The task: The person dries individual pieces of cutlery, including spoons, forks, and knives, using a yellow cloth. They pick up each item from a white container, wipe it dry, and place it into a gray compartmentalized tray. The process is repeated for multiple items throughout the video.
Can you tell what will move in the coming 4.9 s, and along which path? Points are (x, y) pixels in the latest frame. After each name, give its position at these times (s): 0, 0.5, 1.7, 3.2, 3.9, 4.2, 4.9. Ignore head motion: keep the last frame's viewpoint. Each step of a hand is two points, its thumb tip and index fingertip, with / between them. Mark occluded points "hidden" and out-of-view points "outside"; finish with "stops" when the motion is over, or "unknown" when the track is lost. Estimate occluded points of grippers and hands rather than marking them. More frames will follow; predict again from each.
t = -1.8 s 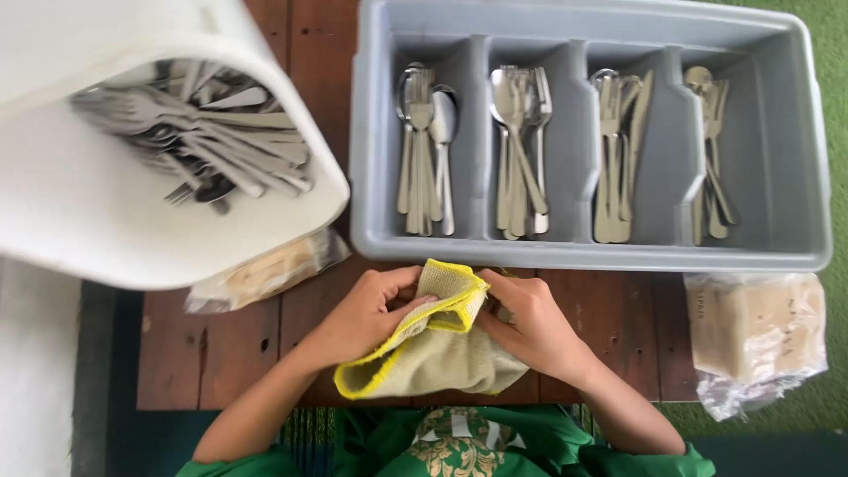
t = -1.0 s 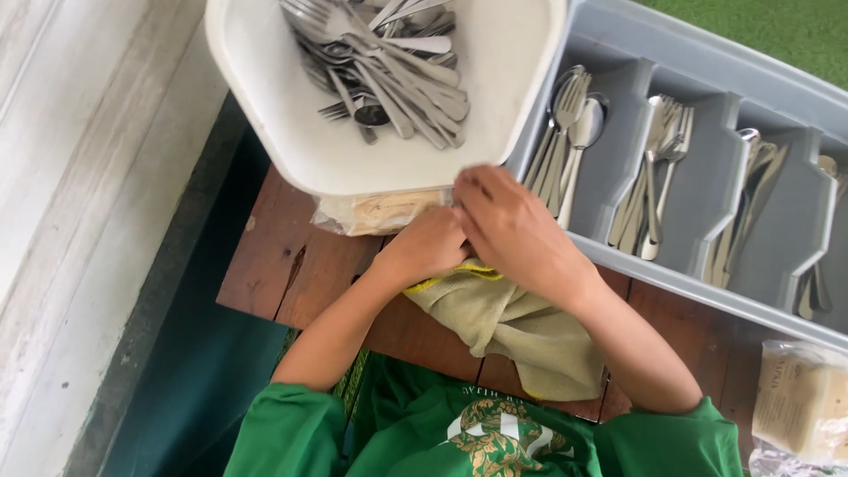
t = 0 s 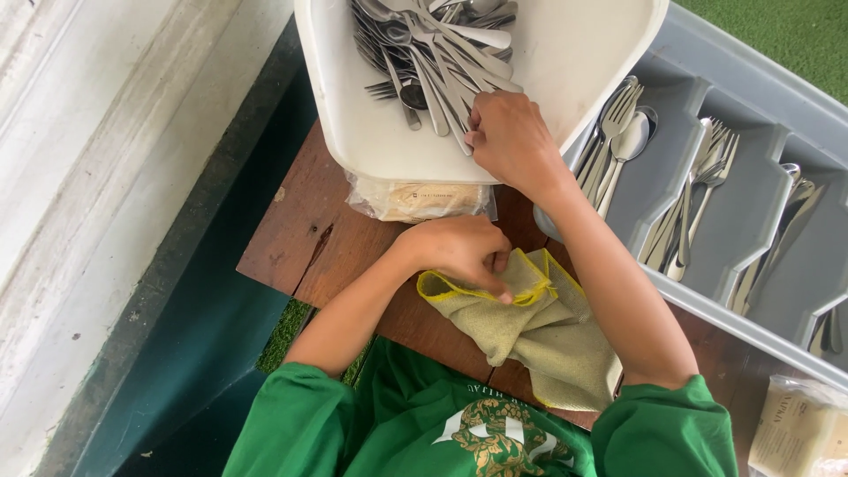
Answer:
yellow-edged cloth: (527, 322) (528, 324) (589, 338) (584, 317) (582, 317) (587, 313) (578, 315)
steel spoon: (450, 93) (435, 120) (638, 211) (612, 208) (610, 261) (603, 274) (619, 241)
left hand: (507, 302)/(484, 276) (509, 275)/(503, 276) (626, 274)/(629, 274) (617, 242)/(612, 250) (618, 234)/(626, 222) (622, 232)/(620, 216) (612, 261)/(627, 227)
right hand: (478, 132)/(479, 136) (477, 156)/(465, 158) (620, 343)/(628, 327) (578, 337)/(573, 369) (559, 346)/(558, 368) (551, 357)/(554, 378) (558, 351)/(560, 382)

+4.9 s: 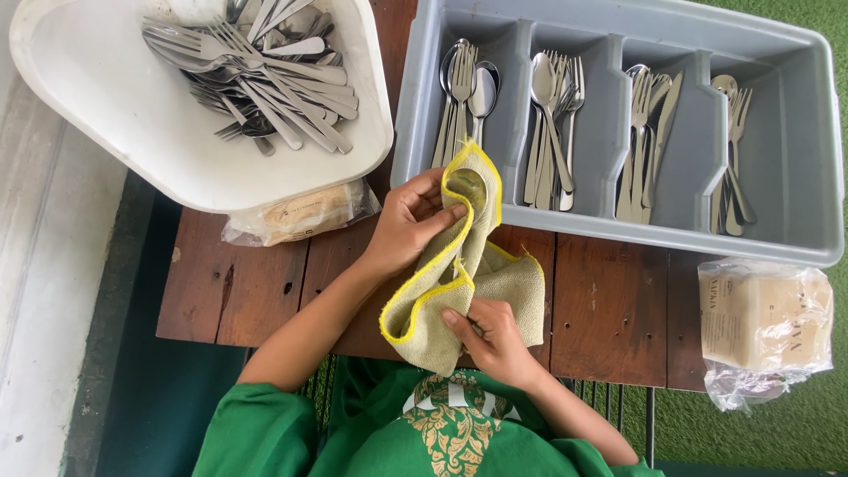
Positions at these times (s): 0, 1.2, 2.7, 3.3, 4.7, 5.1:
steel spoon: (464, 192) hidden hidden (450, 175) (465, 166) (449, 162)
left hand: (462, 212)/(465, 177) (438, 183)/(438, 215) (455, 191)/(452, 204) (455, 191)/(458, 202) (475, 212)/(473, 213) (455, 198)/(453, 203)
right hand: (450, 311)/(462, 338) (441, 328)/(448, 351) (436, 317)/(445, 344) (440, 313)/(455, 349) (472, 265)/(461, 287) (457, 300)/(460, 330)

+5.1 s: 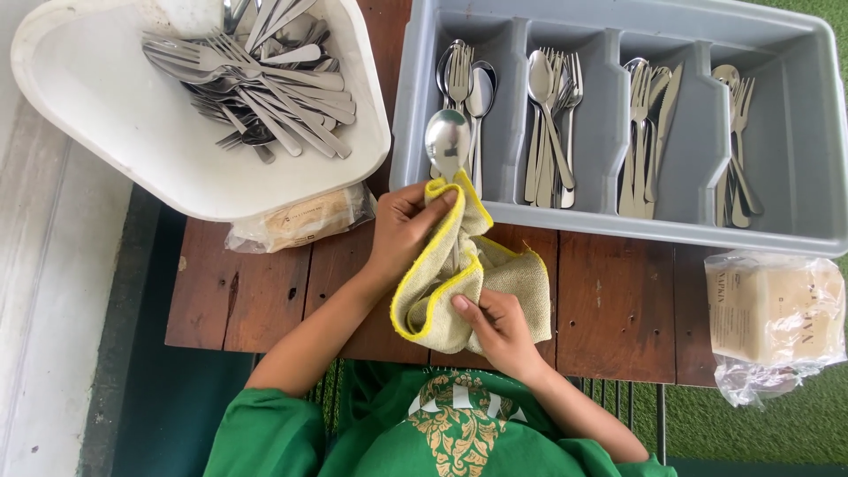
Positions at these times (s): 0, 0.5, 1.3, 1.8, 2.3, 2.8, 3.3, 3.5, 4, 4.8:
yellow-edged cloth: (453, 272) (459, 285) (465, 289) (463, 275) (465, 271) (473, 269) (468, 285) (467, 276) (462, 284) (462, 272)
steel spoon: (449, 162) (474, 190) (475, 199) (452, 231) (457, 213) (462, 198) (483, 189) (458, 176) (476, 187) (464, 178)
left hand: (456, 198)/(454, 202) (473, 216)/(472, 226) (474, 224)/(481, 221) (443, 194)/(464, 191) (443, 192)/(436, 180) (453, 194)/(466, 190) (488, 231)/(486, 228) (459, 209)/(462, 211) (487, 225)/(486, 227) (471, 214)/(472, 220)
right hand: (461, 300)/(465, 329) (473, 295)/(474, 324) (480, 307)/(486, 337) (462, 313)/(477, 342) (453, 321)/(472, 342) (466, 305)/(490, 331) (468, 295)/(478, 326) (449, 315)/(462, 342) (471, 271)/(472, 303) (457, 292)/(455, 323)

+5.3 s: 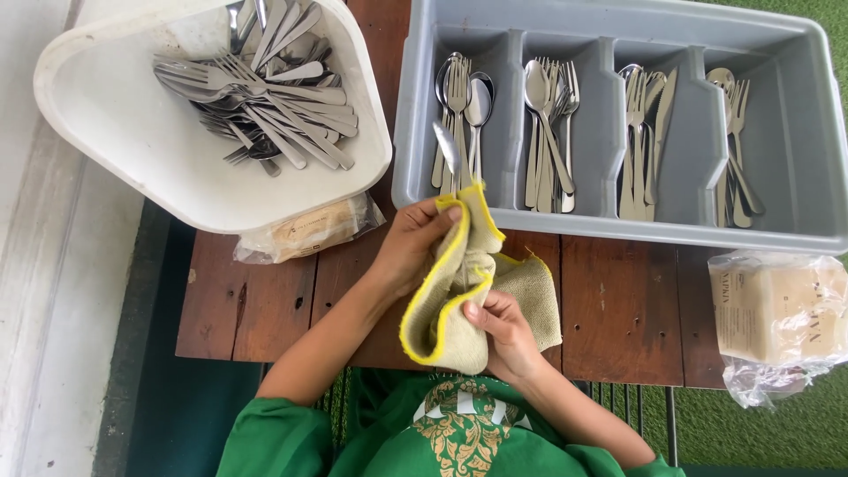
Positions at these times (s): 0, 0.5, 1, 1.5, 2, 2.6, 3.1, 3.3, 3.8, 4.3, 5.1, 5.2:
yellow-edged cloth: (466, 278) (465, 278) (468, 297) (471, 283) (473, 277) (471, 295) (472, 288) (472, 298) (468, 282) (466, 290) (467, 288) (467, 282)
steel spoon: (452, 170) (461, 170) (488, 204) (473, 216) (469, 232) (498, 219) (475, 234) (502, 221) (450, 193) (481, 210) (474, 203) (458, 196)
left hand: (461, 212)/(465, 216) (477, 224)/(469, 244) (495, 240)/(487, 246) (474, 218)/(472, 226) (460, 216)/(457, 195) (489, 244)/(489, 256) (460, 215)/(467, 222) (499, 259)/(502, 246) (449, 211)/(448, 206) (489, 233)/(479, 231) (482, 230)/(471, 230) (457, 217)/(458, 218)
right hand: (468, 302)/(456, 310) (471, 298)/(467, 320) (478, 282)/(478, 310) (463, 314)/(474, 340) (462, 322)/(481, 342) (474, 308)/(493, 335) (456, 325)/(474, 346) (473, 311)/(484, 334) (456, 326)/(470, 346) (473, 290)/(471, 319) (463, 303)/(466, 335) (453, 325)/(457, 344)

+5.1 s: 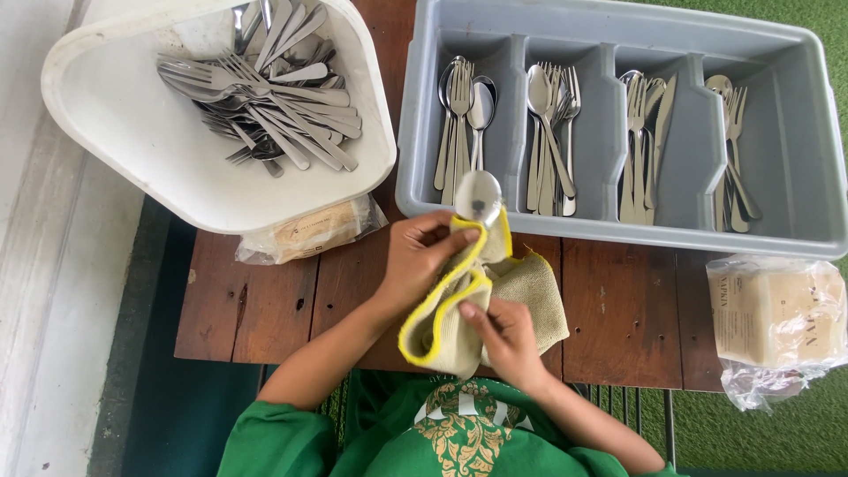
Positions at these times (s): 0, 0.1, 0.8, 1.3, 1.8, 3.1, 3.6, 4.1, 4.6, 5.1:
steel spoon: (478, 207) (462, 200) (465, 200) (444, 221) (466, 207) (501, 210) (464, 221) (470, 218) (476, 214) (482, 210)
left hand: (486, 234)/(476, 233) (461, 221)/(463, 221) (462, 222)/(464, 220) (422, 188)/(427, 189) (457, 216)/(461, 211) (507, 251)/(504, 254) (449, 214)/(454, 222) (469, 242)/(456, 222) (430, 198)/(443, 215) (483, 246)/(485, 228)
right hand: (465, 307)/(468, 338) (455, 329)/(459, 347) (457, 321)/(471, 347) (477, 356)/(469, 362) (465, 326)/(476, 347) (490, 284)/(489, 316) (464, 326)/(478, 344) (473, 330)/(485, 343) (479, 333)/(481, 335) (497, 307)/(511, 337)

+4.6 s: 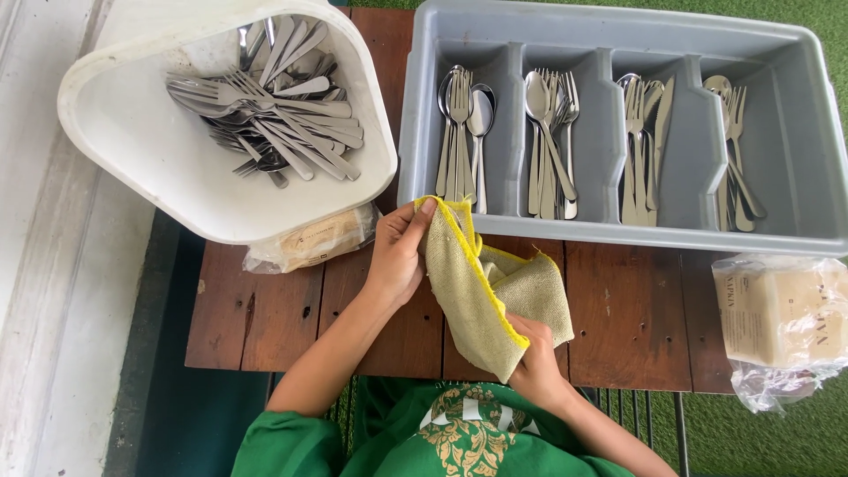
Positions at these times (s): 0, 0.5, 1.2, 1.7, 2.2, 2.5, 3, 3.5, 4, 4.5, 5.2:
yellow-edged cloth: (484, 291) (488, 298) (479, 293) (477, 306) (474, 285) (477, 298) (487, 265) (482, 257) (509, 291) (488, 266) (563, 248)
steel spoon: (476, 219) (482, 215) (454, 194) (489, 211) (437, 183) (490, 201) (447, 170) (440, 189) (510, 234) (455, 209) (549, 148)
left hand: (431, 204)/(444, 220) (484, 250)/(486, 233) (461, 219)/(460, 219) (494, 251)/(491, 247) (445, 211)/(448, 213) (492, 247)/(494, 238) (460, 191)/(464, 182) (451, 177)/(453, 176) (526, 229)/(529, 230) (459, 171)/(465, 181) (593, 194)/(589, 203)
right hand: (484, 337)/(486, 339) (500, 310)/(515, 340) (481, 318)/(478, 355) (493, 283)/(480, 308) (470, 322)/(481, 352) (485, 280)/(494, 309) (487, 295)/(496, 328) (507, 293)/(493, 303) (505, 306)/(510, 314) (512, 306)/(508, 318) (583, 251)/(568, 268)

